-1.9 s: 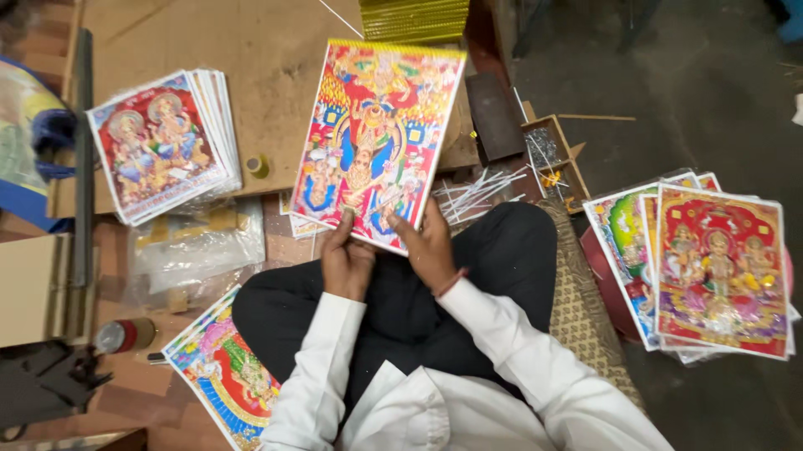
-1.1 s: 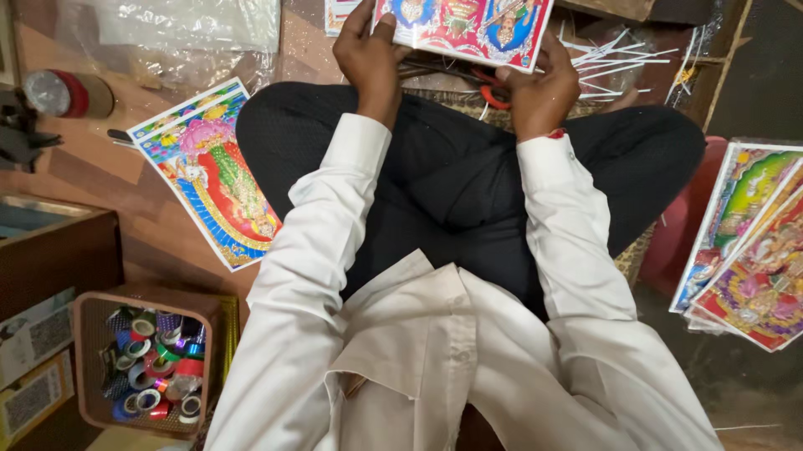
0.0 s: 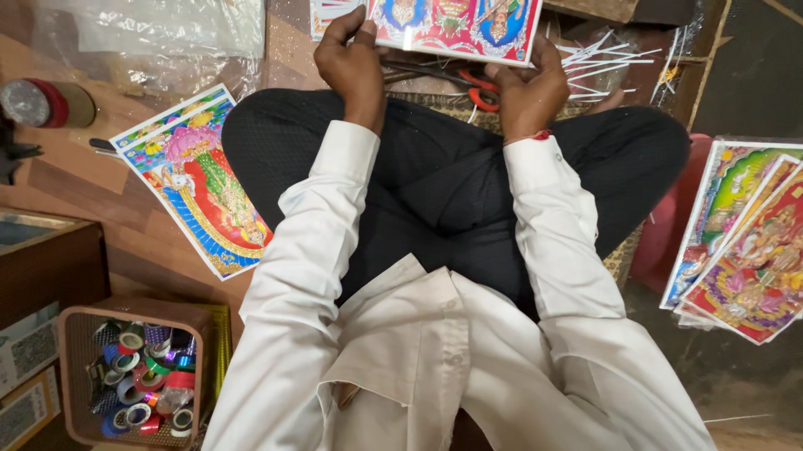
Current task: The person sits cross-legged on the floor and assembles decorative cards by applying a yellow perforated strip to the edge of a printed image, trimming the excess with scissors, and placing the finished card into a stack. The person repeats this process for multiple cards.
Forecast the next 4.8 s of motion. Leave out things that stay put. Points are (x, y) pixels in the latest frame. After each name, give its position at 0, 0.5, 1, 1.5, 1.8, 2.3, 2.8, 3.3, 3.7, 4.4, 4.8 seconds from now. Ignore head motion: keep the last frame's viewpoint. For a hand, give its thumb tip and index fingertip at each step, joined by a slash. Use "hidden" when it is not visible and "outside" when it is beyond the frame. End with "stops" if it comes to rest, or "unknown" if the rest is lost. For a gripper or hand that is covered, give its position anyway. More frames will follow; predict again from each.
red deity picture card with yellow edge: (454, 23) (457, 13) (464, 15) (471, 0) (464, 0) outside (472, 13) (506, 51) (499, 54) (490, 49) outside
left hand: (368, 23)/(362, 8) (373, 23)/(365, 9) (378, 22)/(368, 5) (385, 16)/outside (378, 12)/outside (436, 25)/(438, 33) (450, 61)/(457, 52) (458, 97)/(468, 82) (461, 102)/(469, 86) (459, 109)/(456, 90) (482, 109)/(483, 94)
right hand: (492, 68)/(528, 31) (524, 30)/(514, 42) (519, 32)/(514, 34) (521, 27)/(517, 28) (521, 27)/(517, 29) (500, 48)/(517, 18) (611, 68)/(561, 63) (620, 142)/(582, 115) (624, 132)/(582, 116) (555, 128)/(548, 109) (554, 113)/(553, 79)

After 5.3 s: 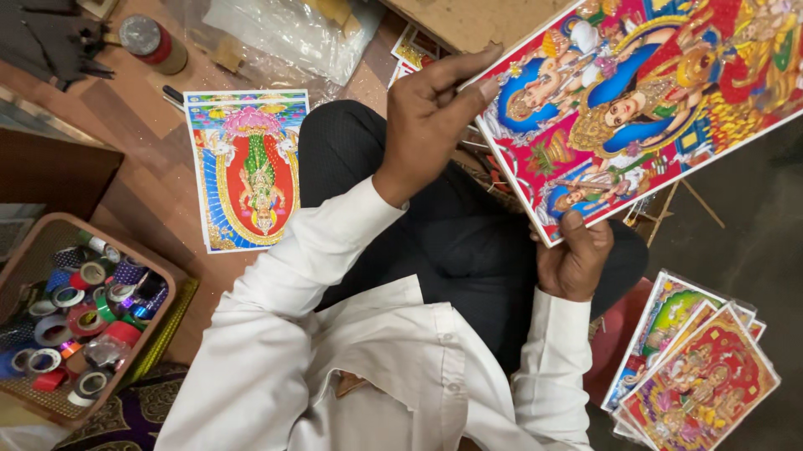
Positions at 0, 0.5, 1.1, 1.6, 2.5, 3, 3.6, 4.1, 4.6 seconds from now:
red deity picture card with yellow edge: (640, 100) (643, 105) (633, 99) (538, 48) (522, 73) (522, 89) stops
roll of yellow dotted tape: hidden hidden outside outside hidden hidden (490, 91) (489, 151) (484, 146)
left hand: (492, 85)/(498, 46) (475, 96)/(479, 73) (451, 109)/(455, 82) (440, 86)/(435, 71) (445, 97)/(440, 82) unknown
right hand: (574, 212)/(569, 195) (580, 214)/(575, 196) (563, 205)/(562, 189) (540, 129)/(537, 130) (547, 137)/(550, 140) (558, 143)/(559, 138) (574, 161)/(568, 163) (496, 159)/(496, 154) (492, 159)/(497, 161)

